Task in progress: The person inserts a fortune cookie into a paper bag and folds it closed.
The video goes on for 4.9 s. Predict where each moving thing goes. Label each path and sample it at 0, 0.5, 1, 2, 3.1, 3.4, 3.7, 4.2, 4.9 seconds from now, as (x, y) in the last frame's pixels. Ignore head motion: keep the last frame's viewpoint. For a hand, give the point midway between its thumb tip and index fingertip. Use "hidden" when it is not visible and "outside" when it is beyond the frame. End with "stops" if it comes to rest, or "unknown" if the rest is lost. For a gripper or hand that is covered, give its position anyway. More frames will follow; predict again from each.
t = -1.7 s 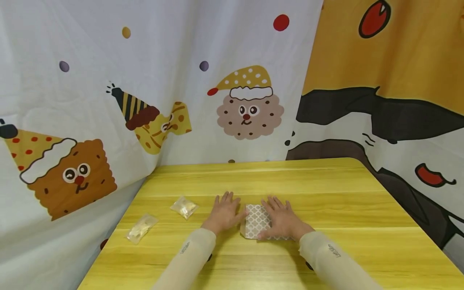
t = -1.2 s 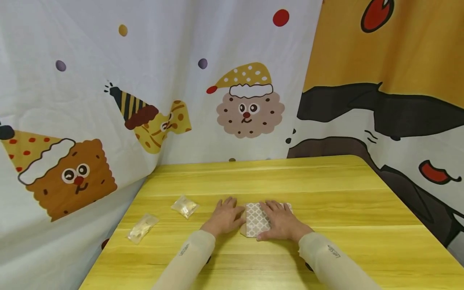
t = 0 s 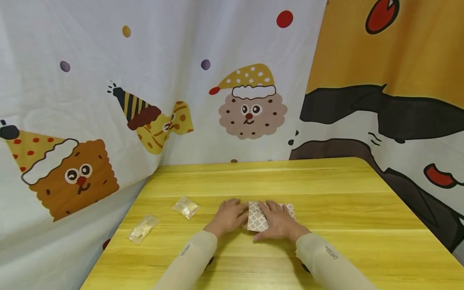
fortune cookie in clear wrapper: (186, 208) (186, 208) (186, 208) (186, 208) (184, 208) (186, 208) (188, 209) (200, 209) (227, 208)
left hand: (250, 210) (250, 211) (249, 206) (210, 194) (178, 201) (181, 203) (181, 203) (193, 200) (219, 199)

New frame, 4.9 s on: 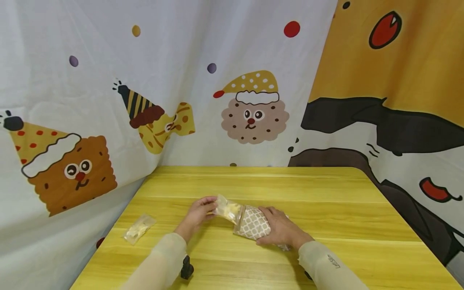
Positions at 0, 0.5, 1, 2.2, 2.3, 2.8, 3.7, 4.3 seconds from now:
fortune cookie in clear wrapper: (228, 210) (240, 216) hidden hidden hidden hidden hidden hidden
fortune cookie in clear wrapper: (139, 230) (139, 230) (139, 230) (139, 230) (140, 230) (143, 230) (151, 224) (197, 209)
left hand: (218, 202) (234, 212) (239, 220) (178, 208) (161, 208) (135, 219) (147, 226) (194, 210)

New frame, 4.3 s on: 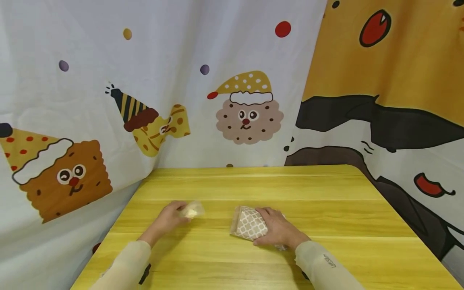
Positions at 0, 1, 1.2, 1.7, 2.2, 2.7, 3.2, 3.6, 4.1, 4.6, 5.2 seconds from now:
patterned brown paper bag: (258, 226) (258, 227) (258, 227) (258, 227) (258, 227) (258, 227) (259, 226) (250, 200) (247, 206) (251, 212) (249, 214)
fortune cookie in clear wrapper: (191, 211) (233, 216) (231, 219) (233, 219) (235, 220) (236, 221) hidden hidden hidden hidden hidden
left hand: (190, 213) (237, 219) (232, 218) (231, 219) (233, 221) (236, 222) (238, 217) (243, 194) (244, 198) (243, 200) (236, 207)

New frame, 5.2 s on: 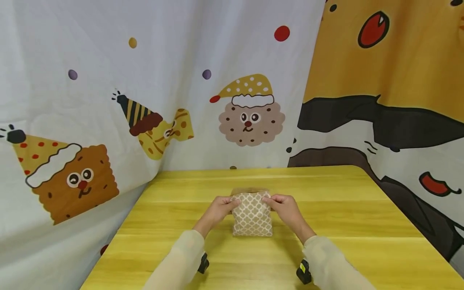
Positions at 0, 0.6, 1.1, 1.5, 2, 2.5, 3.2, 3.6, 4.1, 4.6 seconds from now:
patterned brown paper bag: (252, 214) (255, 220) (255, 224) (254, 226) (254, 222) (263, 225) (252, 223) (258, 226) (256, 223) (254, 225)
left hand: (239, 208) (243, 204) (243, 198) (244, 202) (251, 200) (240, 197) (247, 202) (245, 203) (245, 202) (249, 197)
right hand: (267, 204) (264, 202) (265, 196) (265, 195) (255, 199) (260, 200) (260, 198) (264, 201) (267, 202) (263, 203)

